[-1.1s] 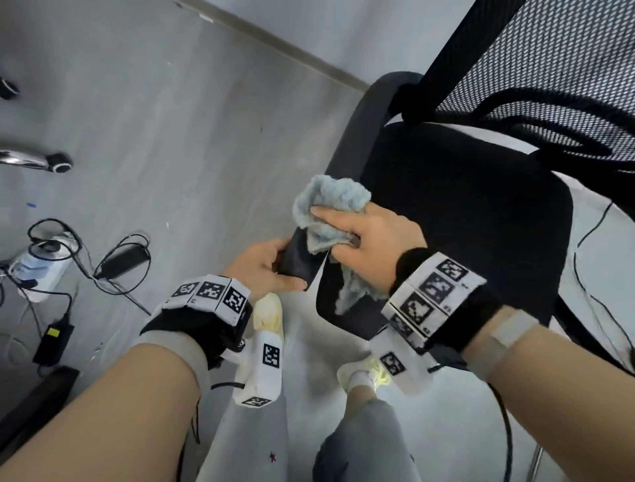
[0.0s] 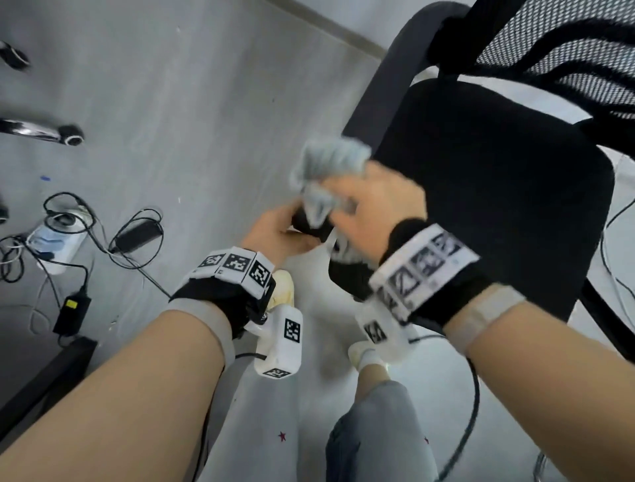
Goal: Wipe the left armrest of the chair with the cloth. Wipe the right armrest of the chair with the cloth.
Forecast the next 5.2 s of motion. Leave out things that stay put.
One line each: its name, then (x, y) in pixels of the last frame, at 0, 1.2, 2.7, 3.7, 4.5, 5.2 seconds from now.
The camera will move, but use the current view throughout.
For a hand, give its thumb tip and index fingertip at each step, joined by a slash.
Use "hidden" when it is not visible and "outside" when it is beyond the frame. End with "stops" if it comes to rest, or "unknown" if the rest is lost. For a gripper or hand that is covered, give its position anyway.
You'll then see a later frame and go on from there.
blue-grey knitted cloth: (329, 179) (401, 86) outside outside outside outside
black mesh-back office chair: (491, 174) (519, 175) outside outside outside outside
left hand: (325, 243)/(322, 219) (374, 210)/(343, 160) outside outside outside outside
right hand: (323, 202)/(309, 180) (394, 93)/(387, 72) outside outside outside outside

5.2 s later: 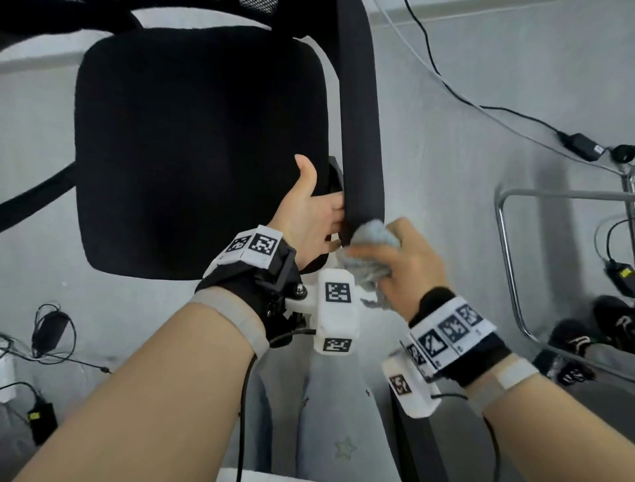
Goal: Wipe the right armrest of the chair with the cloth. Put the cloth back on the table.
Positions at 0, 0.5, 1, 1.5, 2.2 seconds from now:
blue-grey knitted cloth: (370, 253) (378, 275) (310, 432) outside outside
black mesh-back office chair: (203, 134) (191, 142) (71, 216) (71, 216) hidden
left hand: (305, 155)/(375, 200) (369, 198)/(378, 212) (305, 455)/(346, 407) outside outside
right hand: (368, 271)/(339, 252) (365, 267)/(397, 226) (300, 453)/(357, 408) outside outside

